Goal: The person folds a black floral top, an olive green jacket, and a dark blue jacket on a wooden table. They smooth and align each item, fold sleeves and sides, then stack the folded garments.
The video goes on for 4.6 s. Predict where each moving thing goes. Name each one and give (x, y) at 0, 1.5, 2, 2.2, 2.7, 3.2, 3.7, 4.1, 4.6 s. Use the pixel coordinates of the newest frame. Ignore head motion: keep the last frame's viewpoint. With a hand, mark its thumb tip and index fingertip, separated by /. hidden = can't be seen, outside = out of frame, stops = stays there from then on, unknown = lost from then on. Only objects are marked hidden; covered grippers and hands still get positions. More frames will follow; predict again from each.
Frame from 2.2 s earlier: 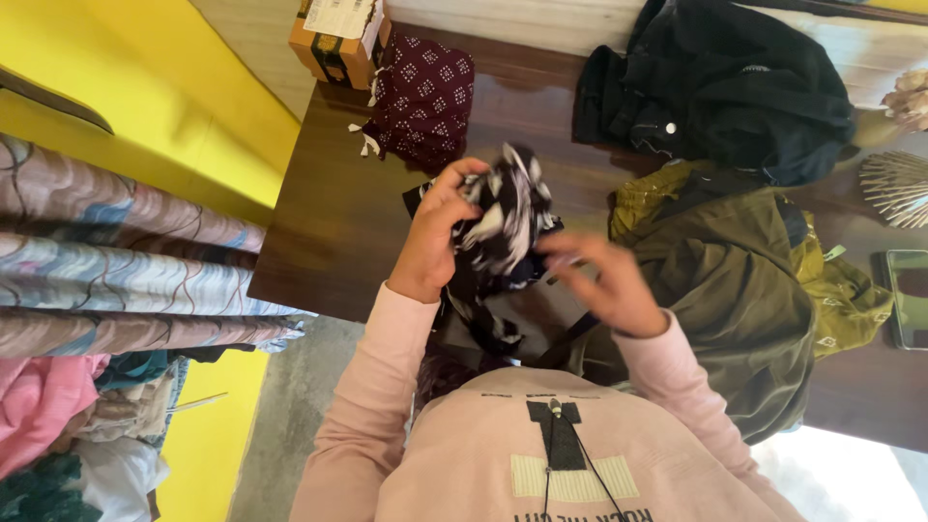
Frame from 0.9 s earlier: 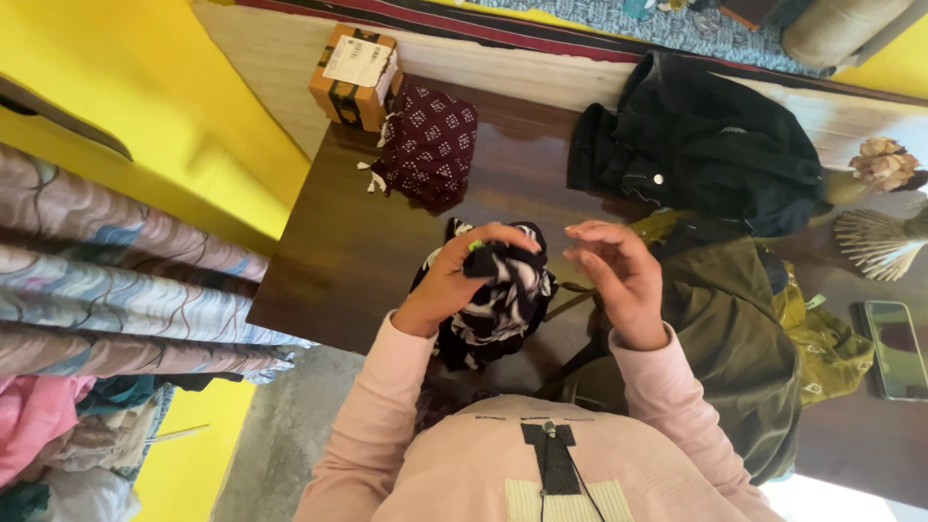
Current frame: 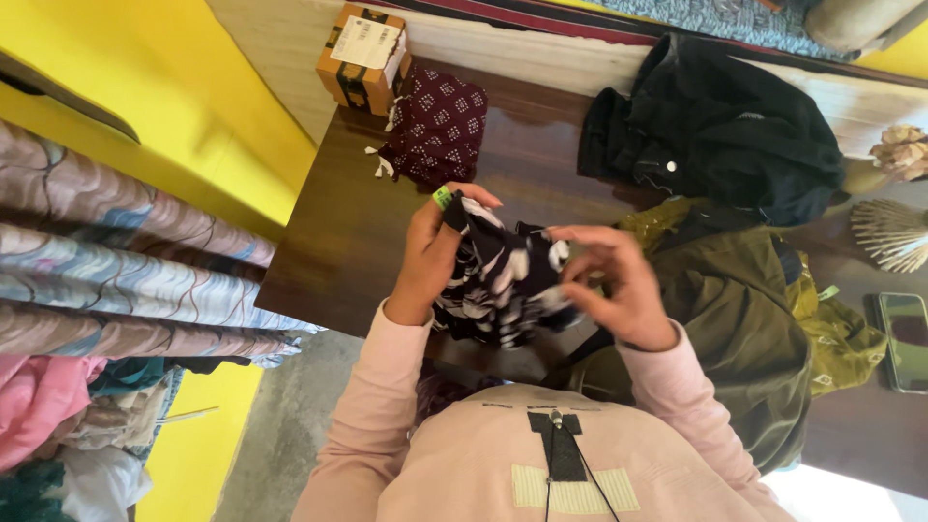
black floral top: (500, 278) (526, 251) (546, 127) (591, 104) (546, 280) (524, 220) (533, 228) (529, 216) (519, 228)
left hand: (464, 209)/(489, 203) (437, 193)/(432, 183) (396, 95)/(413, 55) (402, 104)/(434, 64) (361, 227)/(343, 130) (455, 205)/(444, 181) (494, 270)/(493, 272) (437, 244)/(442, 236) (411, 227)/(404, 214)
right hand: (564, 289)/(576, 239) (675, 202)/(694, 205) (758, 128)/(767, 122) (824, 165)/(838, 140) (790, 135)/(851, 108) (597, 232)/(605, 198) (612, 269)/(619, 269) (604, 249)/(599, 238) (620, 230)/(621, 210)

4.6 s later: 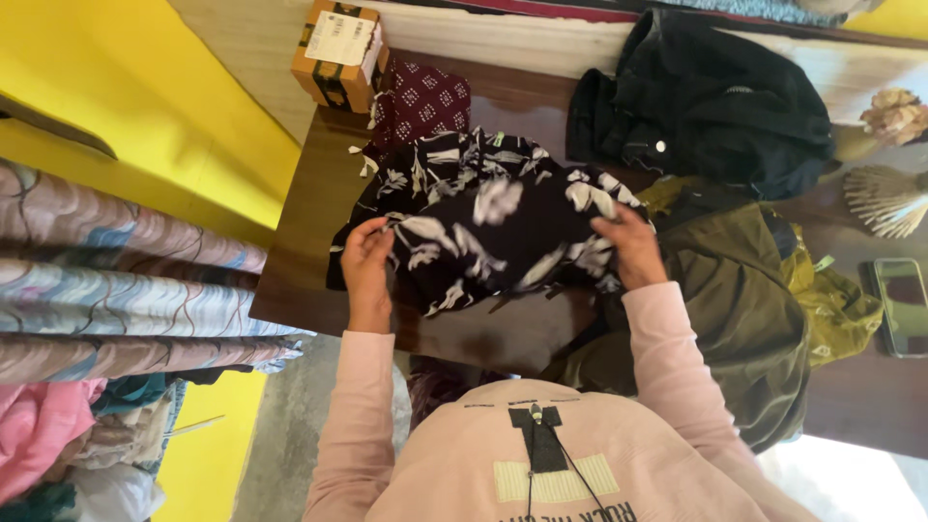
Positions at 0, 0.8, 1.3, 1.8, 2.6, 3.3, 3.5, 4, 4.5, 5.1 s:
black floral top: (496, 225) (553, 285) (502, 258) (496, 249) (482, 236) (482, 236) (482, 236) (482, 236) (477, 230) (470, 222)
left hand: (388, 230)/(380, 217) (271, 239)/(258, 233) (409, 174)/(404, 155) (486, 239)/(489, 206) (418, 141)/(416, 118) (476, 233)/(481, 199) (472, 223)/(478, 190) (538, 282)/(555, 255) (586, 292)/(593, 261) (594, 319)/(599, 299)
right hand: (598, 221)/(598, 200) (874, 235)/(914, 196) (606, 193)/(615, 158) (492, 240)/(492, 208) (503, 206)/(514, 178) (547, 228)/(545, 207) (596, 263)/(605, 242) (635, 288)/(638, 267) (616, 290)/(623, 277) (605, 364)/(651, 321)

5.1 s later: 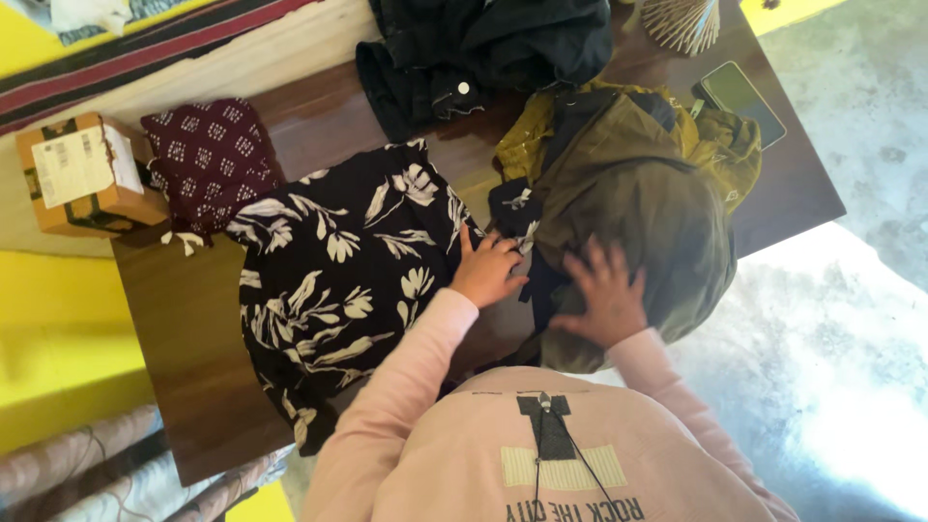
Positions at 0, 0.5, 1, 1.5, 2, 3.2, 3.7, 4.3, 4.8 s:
black floral top: (355, 268) (351, 279) (351, 279) (351, 279) (351, 279) (373, 273) (378, 251) (349, 250) (349, 245)
olive green jacket: (641, 225) (614, 233) (615, 141) (636, 180) (594, 193) stops
dark blue jacket: (577, 119) (577, 119) (577, 119) (586, 339) (633, 345) stops
left hand: (523, 284)/(518, 261) (557, 303)/(548, 277) (568, 211)/(579, 194) (560, 295)/(556, 275) (449, 255)/(450, 246) (287, 247)/(271, 245) (367, 266)/(346, 234) (428, 256)/(414, 223) (437, 245)/(425, 216)
right hand: (554, 322)/(571, 260) (690, 166)/(705, 169) (620, 197)/(620, 176) (624, 297)/(667, 266) (682, 228)/(702, 204) (388, 183)/(401, 175) (412, 251)/(408, 215) (515, 257)/(519, 236) (543, 229)/(555, 217)

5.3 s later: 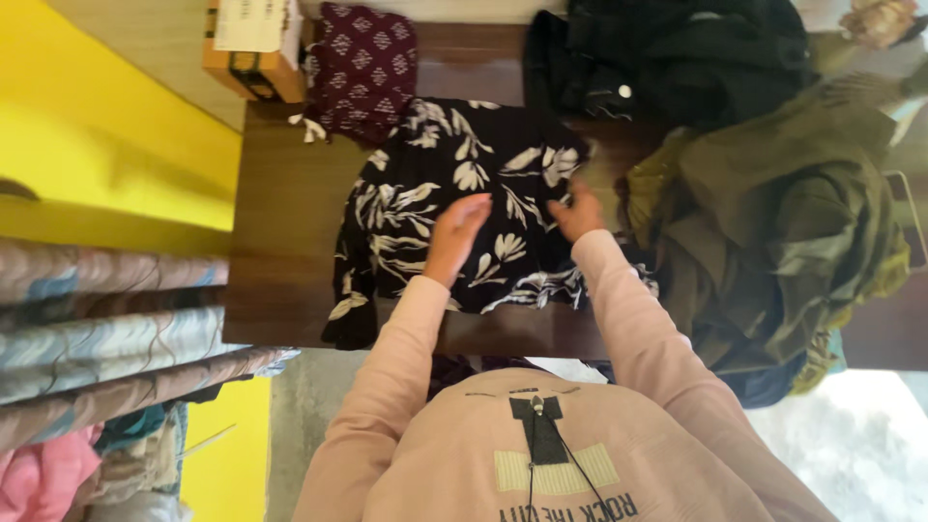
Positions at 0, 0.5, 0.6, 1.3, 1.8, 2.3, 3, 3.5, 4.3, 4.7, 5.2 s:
black floral top: (471, 210) (422, 242) (417, 255) (449, 240) (481, 238) (499, 225) (476, 224) (468, 213) (480, 225) stops
left hand: (486, 208)/(486, 196) (463, 180)/(469, 178) (475, 180)/(485, 179) (245, 266)/(253, 239) (323, 145)/(327, 125) (479, 229)/(468, 190) (357, 251)/(344, 254) (382, 268)/(373, 235) (443, 295)/(458, 261) (426, 252)/(424, 233) (424, 253)/(421, 242)
right hand: (545, 200)/(567, 174) (536, 207)/(524, 183) (541, 183)/(552, 139) (661, 178)/(666, 165) (597, 132)/(613, 119) (520, 223)/(530, 187) (535, 218)/(542, 192) (414, 207)/(394, 201) (519, 297)/(513, 264) (543, 276)/(539, 257) (565, 258)/(563, 241)

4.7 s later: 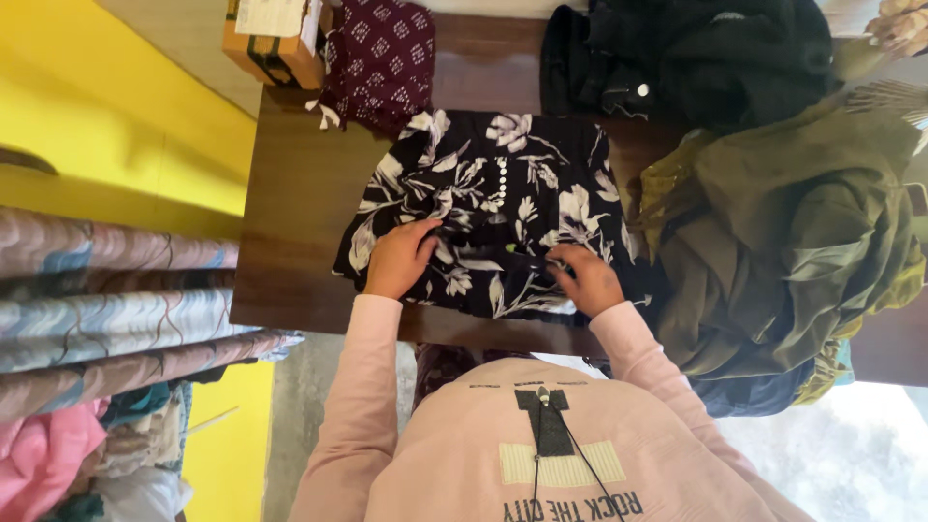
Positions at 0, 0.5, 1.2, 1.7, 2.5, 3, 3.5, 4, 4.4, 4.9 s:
black floral top: (493, 218) (498, 216) (494, 267) (499, 207) (503, 222) (518, 223) (490, 214) (469, 199) (452, 219) (476, 222)
left hand: (438, 242)/(437, 224) (436, 243)/(433, 232) (452, 303)/(428, 279) (421, 136)/(363, 81) (443, 275)/(428, 265) (445, 273)/(438, 264) (388, 270)/(388, 267) (445, 292)/(447, 286) (313, 243)/(306, 226) (498, 252)/(493, 208)
right hand: (552, 273)/(550, 254) (575, 257)/(575, 240) (619, 252)/(620, 245) (600, 116)/(620, 77) (522, 233)/(522, 194) (491, 153)/(479, 136) (461, 95)/(459, 77) (537, 116)/(551, 94) (606, 147)/(613, 130) (603, 141)/(611, 126)

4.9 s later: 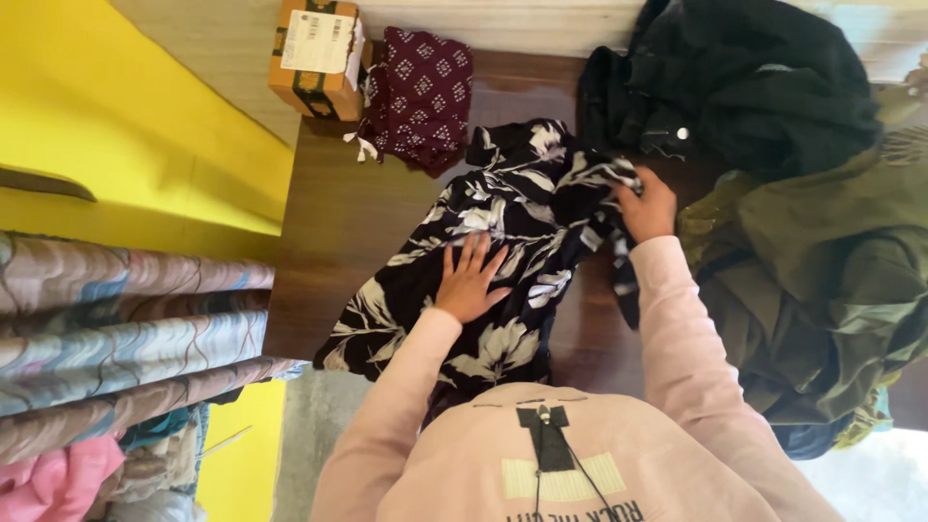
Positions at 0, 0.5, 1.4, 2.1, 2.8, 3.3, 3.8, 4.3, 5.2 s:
black floral top: (486, 261) (487, 269) (482, 270) (470, 261) (467, 291) (478, 288) (495, 288) (506, 246) (559, 240)
left hand: (508, 291)/(503, 247) (454, 206)/(460, 192) (558, 257)/(574, 222) (548, 245)/(549, 232) (382, 276)/(374, 268) (393, 231)/(392, 218) (452, 211)/(445, 221) (433, 163)/(428, 149) (298, 222)/(258, 198)
right hand: (615, 187)/(622, 171) (569, 290)/(562, 259) (590, 253)/(590, 224) (516, 342)/(490, 338) (535, 310)/(537, 307) (586, 255)/(595, 257) (547, 229)/(559, 232) (624, 195)/(626, 180) (865, 224)/(922, 182)

